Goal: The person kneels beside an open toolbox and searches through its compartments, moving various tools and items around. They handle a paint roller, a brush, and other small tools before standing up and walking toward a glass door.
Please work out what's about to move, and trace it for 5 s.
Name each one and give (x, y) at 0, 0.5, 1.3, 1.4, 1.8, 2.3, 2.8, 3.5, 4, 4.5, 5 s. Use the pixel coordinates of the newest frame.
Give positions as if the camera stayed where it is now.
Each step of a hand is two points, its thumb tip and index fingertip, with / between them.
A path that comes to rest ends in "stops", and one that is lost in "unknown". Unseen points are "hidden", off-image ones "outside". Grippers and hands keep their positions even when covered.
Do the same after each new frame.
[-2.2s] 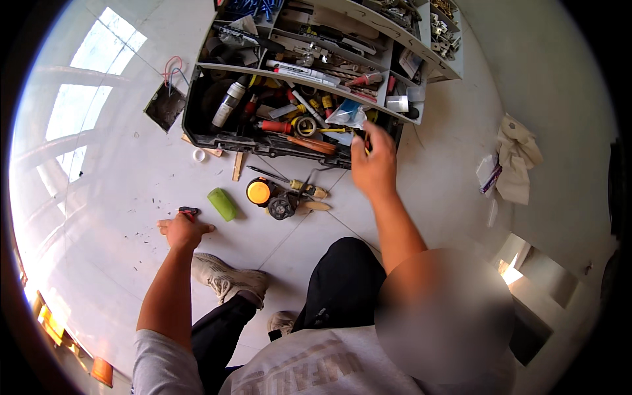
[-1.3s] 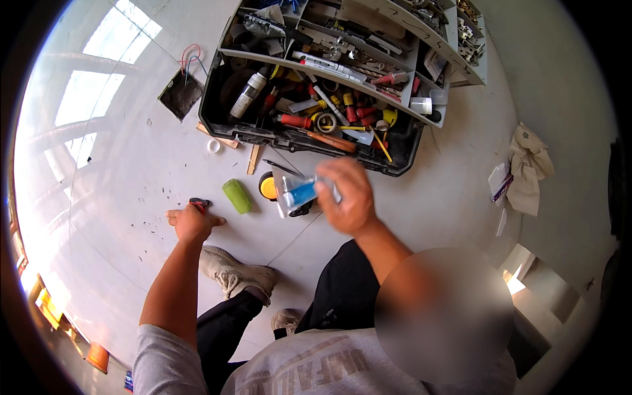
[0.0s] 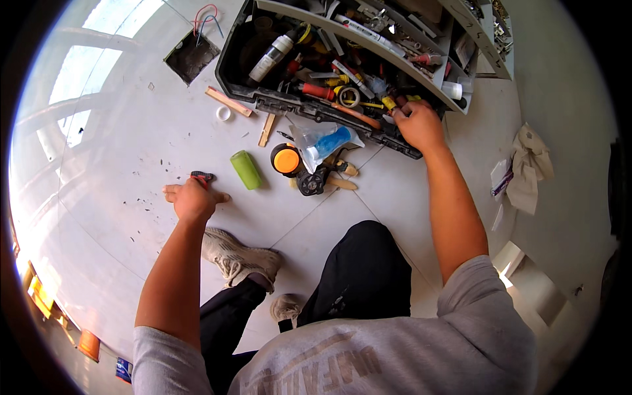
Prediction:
bunch of red and yellow handled tools: (393, 103) (384, 95) (386, 176) (364, 183) (373, 172) stops
yellow pencil: (412, 126) (412, 126) (412, 126) (412, 126) (412, 126) (373, 95) (400, 97) (413, 90) (413, 90) (413, 90) hidden
right hand: (397, 111)/(405, 112) (376, 102)/(393, 82) (372, 197)/(375, 175) (359, 204)/(358, 183) (383, 179)/(387, 170) (378, 108)/(385, 97) (398, 85)/(405, 82) (387, 79)/(393, 66) (385, 77)/(393, 66) (386, 101)/(391, 92) (338, 96)/(330, 73)

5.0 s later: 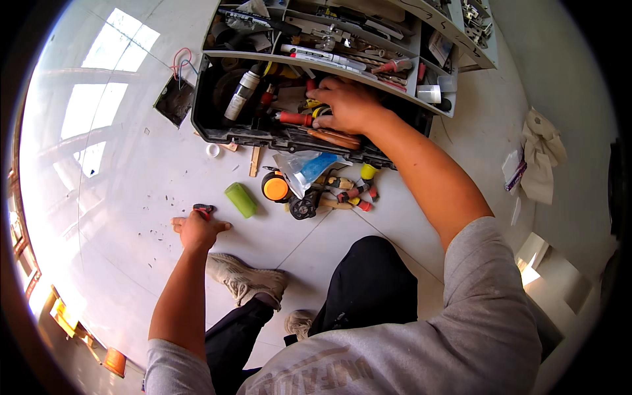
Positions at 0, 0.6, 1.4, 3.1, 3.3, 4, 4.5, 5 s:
orange-handled scissors: (332, 138) (332, 138) (347, 138) (328, 195) stops
large red-handled screwdriver: (294, 118) (294, 118) (313, 112) hidden hidden hidden hidden hidden
right hand: (322, 118)/(312, 95) (373, 106)/(376, 93) (311, 126)/(321, 112) (305, 112)/(305, 89) (317, 107)/(307, 88) (328, 118)/(323, 98) (330, 119)/(325, 111) (331, 123)/(330, 115)

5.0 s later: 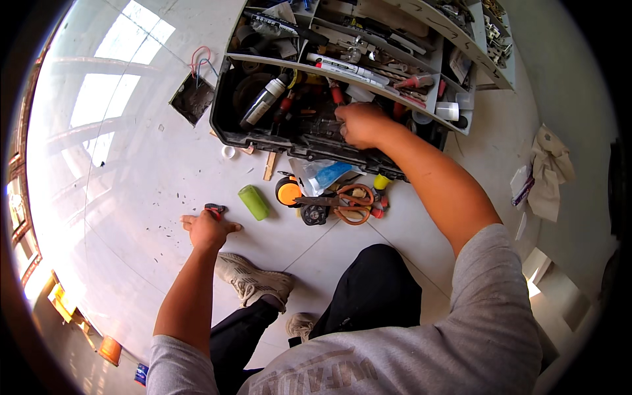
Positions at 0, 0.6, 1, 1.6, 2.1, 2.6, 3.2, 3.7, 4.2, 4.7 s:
flat metal blade: (348, 120) (340, 115) (339, 117) (337, 97) (346, 106) (355, 116) (347, 98) (357, 139) (317, 215) (221, 178)
right hand: (347, 130)/(346, 122) (363, 120)/(364, 108) (379, 105)/(390, 89) (356, 123)/(366, 107) (379, 98)/(386, 91) (372, 121)/(375, 112) (350, 103)/(360, 94) (360, 136)/(363, 145) (330, 225)/(334, 221) (216, 170)/(223, 179)

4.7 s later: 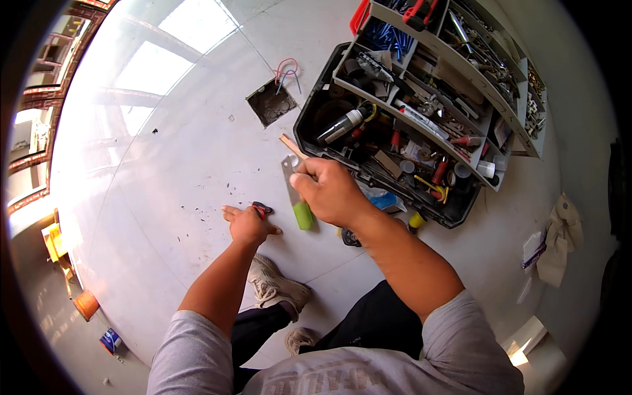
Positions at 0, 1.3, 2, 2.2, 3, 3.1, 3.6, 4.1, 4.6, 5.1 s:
circular saw blades: (331, 118) (341, 125) (401, 167) (362, 227) (355, 225) stops
blue bottle with white cap: hidden hidden hidden hidden (338, 115) (341, 124) (357, 218) (327, 183) stops
teal bottle with white label: hidden hidden hidden hidden hidden hidden hidden hidden (351, 210) (285, 183)
right hand: (294, 171)/(296, 181) (351, 141)/(351, 117) (421, 182)/(417, 172) (378, 229)/(378, 227) (332, 121)/(343, 103) (336, 133)/(345, 114) (357, 222)/(365, 206) (362, 111)/(368, 96) (349, 222)/(351, 191) (361, 138)/(365, 119)

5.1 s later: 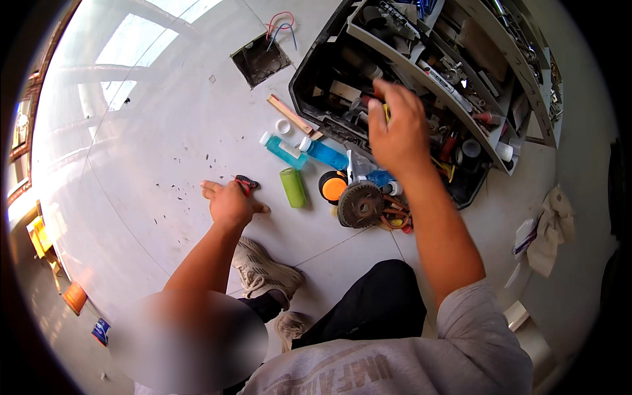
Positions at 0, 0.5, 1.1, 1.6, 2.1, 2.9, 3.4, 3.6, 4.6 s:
small clear bottle: (366, 67) (361, 67) (402, 132) (345, 188) (347, 149) stops
long metal drill bit: hidden hidden hidden hidden hidden (424, 143) (437, 156) (411, 197) (357, 163)
right hand: (373, 102)/(378, 81) (350, 75)/(361, 57) (392, 133)/(399, 117) (351, 195)/(354, 166) (370, 84)/(380, 72) (422, 139)/(430, 129) (479, 187)/(476, 183) (441, 205)/(436, 200) (350, 93)/(357, 73)

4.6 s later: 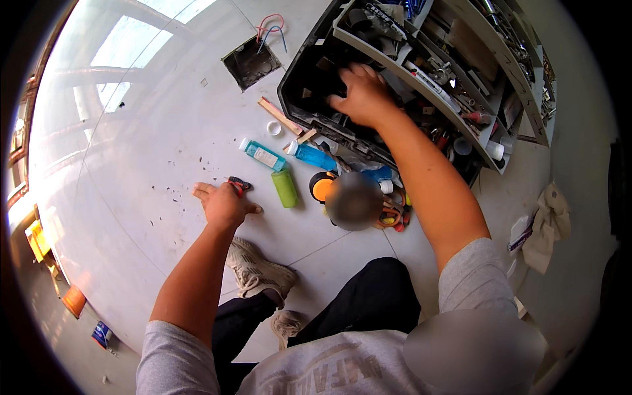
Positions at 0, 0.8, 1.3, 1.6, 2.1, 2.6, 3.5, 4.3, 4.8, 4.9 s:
yellow tape roll: (404, 125) (404, 125) (404, 125) (404, 125) (404, 125) (404, 125) (387, 111) hidden hidden hidden
right hand: (337, 94)/(344, 74) (379, 107)/(387, 96) (376, 79)/(384, 82) (358, 113)/(365, 76) (389, 97)/(399, 90) (402, 90)/(409, 89) (405, 99)/(408, 81) (389, 126)/(391, 112) (381, 100)/(384, 84) (363, 80)/(374, 55)

